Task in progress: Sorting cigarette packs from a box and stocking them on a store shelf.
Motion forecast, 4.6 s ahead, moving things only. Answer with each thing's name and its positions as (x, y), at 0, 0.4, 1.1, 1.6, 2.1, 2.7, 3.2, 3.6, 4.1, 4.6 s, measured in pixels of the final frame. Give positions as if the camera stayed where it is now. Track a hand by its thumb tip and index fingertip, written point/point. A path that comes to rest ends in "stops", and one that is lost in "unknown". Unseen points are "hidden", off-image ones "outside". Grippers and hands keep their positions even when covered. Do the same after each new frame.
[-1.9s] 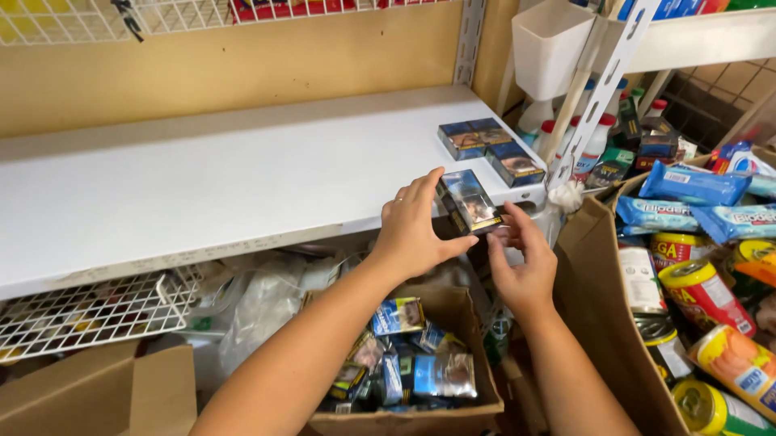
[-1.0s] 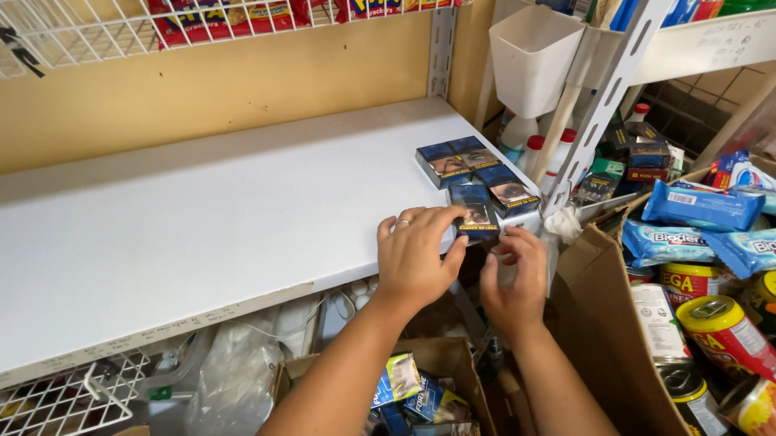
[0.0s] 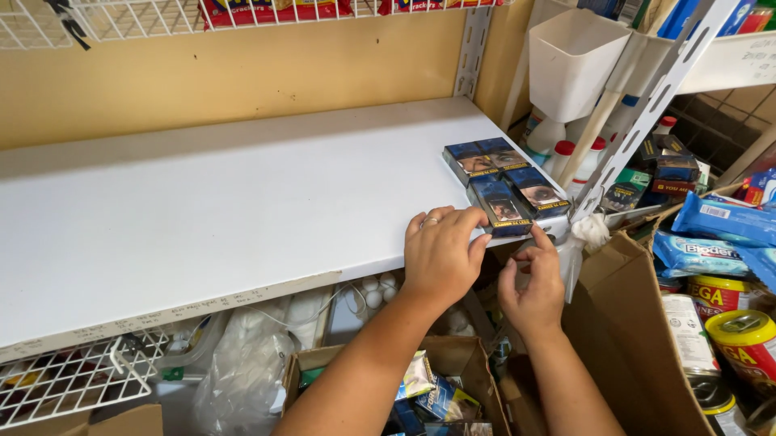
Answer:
left hand: (487, 238)/(482, 222) (487, 239)/(481, 227) (505, 272)/(510, 236) (502, 271)/(507, 226) (500, 272)/(506, 224) (498, 274)/(506, 227) (499, 274)/(503, 232) (501, 252)/(474, 195) (468, 198)/(449, 164) (472, 200)/(453, 166)
right hand: (510, 259)/(522, 250) (514, 264)/(529, 237) (509, 271)/(529, 234) (507, 273)/(525, 232) stops

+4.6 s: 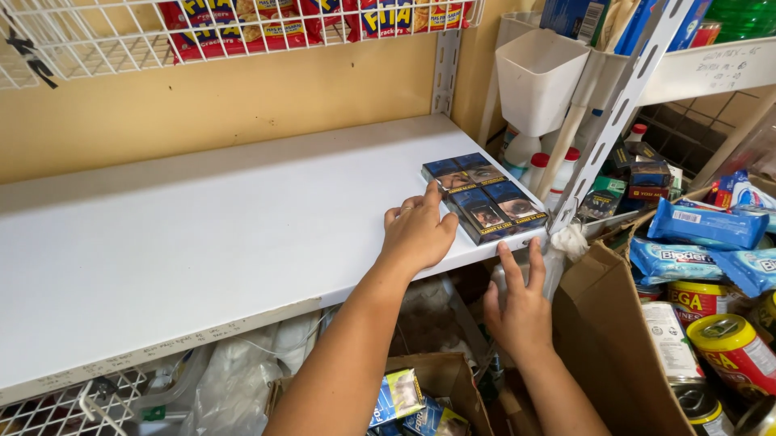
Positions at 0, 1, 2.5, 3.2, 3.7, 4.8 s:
left hand: (450, 218)/(430, 184) (472, 235)/(447, 213) (466, 231)/(446, 214) (467, 232)/(449, 214) (438, 217)/(436, 207) (379, 375)/(385, 367)
right hand: (492, 287)/(503, 244) (503, 226)/(516, 203) (487, 267)/(492, 234) (486, 269)/(490, 235) (476, 279)/(479, 250) outside/(394, 432)

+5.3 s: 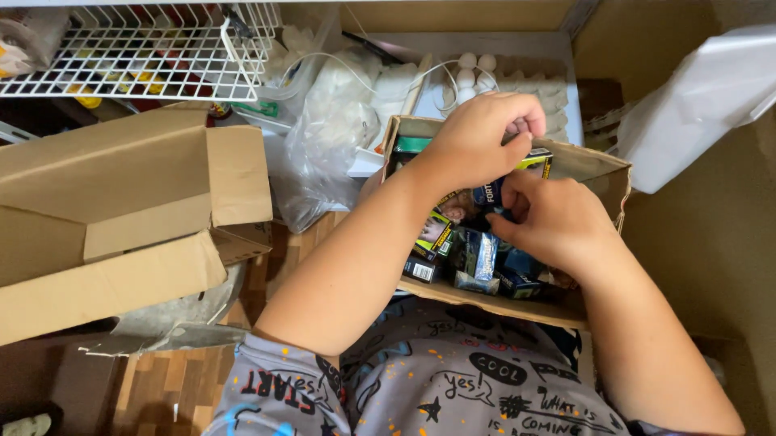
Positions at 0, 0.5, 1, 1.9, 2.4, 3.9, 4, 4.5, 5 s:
dark blue cigarette pack: hidden (534, 180) (543, 160) (557, 111) (556, 118) (561, 106) (549, 104) (531, 106) (534, 104)
left hand: (525, 140)/(533, 132) (528, 132)/(531, 125) (553, 129)/(559, 98) (550, 127)/(556, 57) (549, 137)/(557, 98) (524, 65)/(532, 77) (514, 74)/(532, 80) (505, 68)/(529, 78) (504, 66)/(522, 75)
right hand: (493, 226)/(514, 214) (530, 192)/(542, 166) (562, 104)/(569, 91) (546, 137)/(555, 101) (542, 146)/(559, 113) (565, 131)/(589, 106) (550, 136)/(580, 108) (537, 137)/(569, 101) (543, 132)/(573, 97)

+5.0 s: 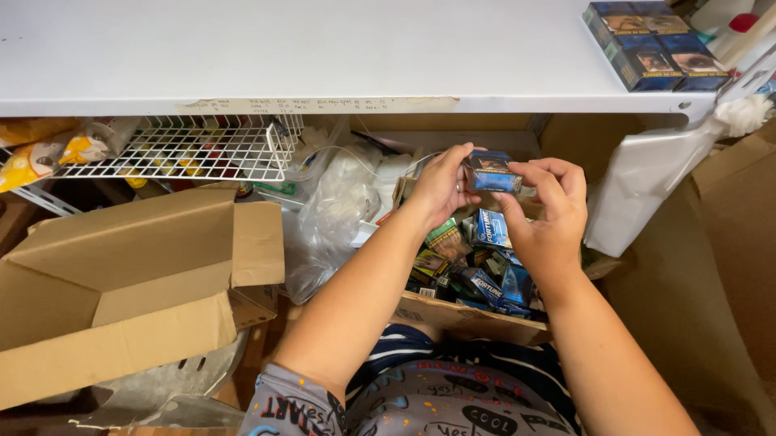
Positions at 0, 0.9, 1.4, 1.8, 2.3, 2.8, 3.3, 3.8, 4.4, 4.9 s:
dark blue cigarette pack: (491, 173) (625, 101) (675, 5) (662, 23) (708, 27) (692, 11) (678, 5) (677, 9) stops
left hand: (467, 146)/(483, 152) (610, 135)/(590, 71) (665, 40)/outside (656, 57)/outside (681, 20)/(681, 16) (685, 19)/(682, 28) (675, 7)/(670, 21) outside/(661, 12) outside/(658, 23) outside
right hand: (498, 194)/(513, 167) (642, 136)/(667, 103) (695, 98)/(724, 65) (670, 108)/(702, 79) (671, 112)/(702, 85) stops

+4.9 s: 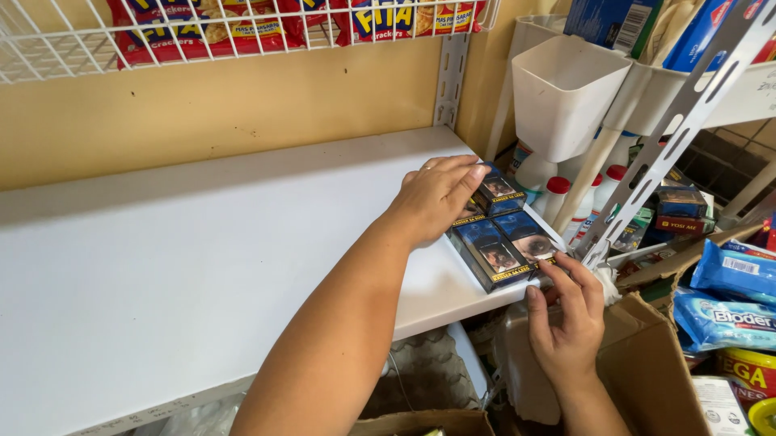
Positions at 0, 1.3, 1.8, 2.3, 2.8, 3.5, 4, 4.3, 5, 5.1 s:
left hand: (480, 172)/(480, 169) (488, 182)/(487, 186) (487, 179)/(489, 191) (483, 176)/(489, 192) (484, 176)/(488, 191) (485, 178)/(488, 188) (503, 198)/(504, 179) (518, 357)/(526, 311) outside outside
right hand: (533, 287)/(546, 264) (534, 286)/(547, 264) (533, 287)/(547, 264) (534, 287)/(547, 264) (534, 288)/(547, 264) (534, 287)/(547, 264) (551, 291)/(591, 256) (590, 322)/(640, 284) outside outside

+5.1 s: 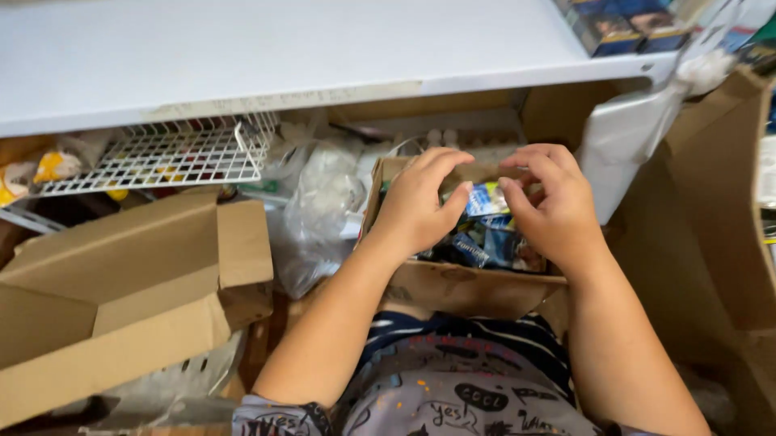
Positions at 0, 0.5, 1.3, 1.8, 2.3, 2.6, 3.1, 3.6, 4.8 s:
glossy blue cigarette pack: (512, 249) (494, 273) (491, 252) (489, 245) (475, 239) (476, 241) (477, 240) (454, 219) (461, 220)
left hand: (468, 188)/(469, 159) (454, 254)/(455, 230) (478, 272)/(482, 232) (472, 250)/(468, 211) (470, 263)/(479, 206) (468, 263)/(480, 207) (470, 265)/(481, 208) (449, 205)/(444, 167) (429, 208)/(445, 187)
right hand: (502, 185)/(505, 166) (499, 256)/(495, 240) (484, 264)/(499, 249) (484, 248)/(498, 232) (482, 253)/(492, 222) (486, 254)/(493, 223) (483, 253)/(493, 224) (476, 231)/(488, 202) (470, 241)/(477, 218)

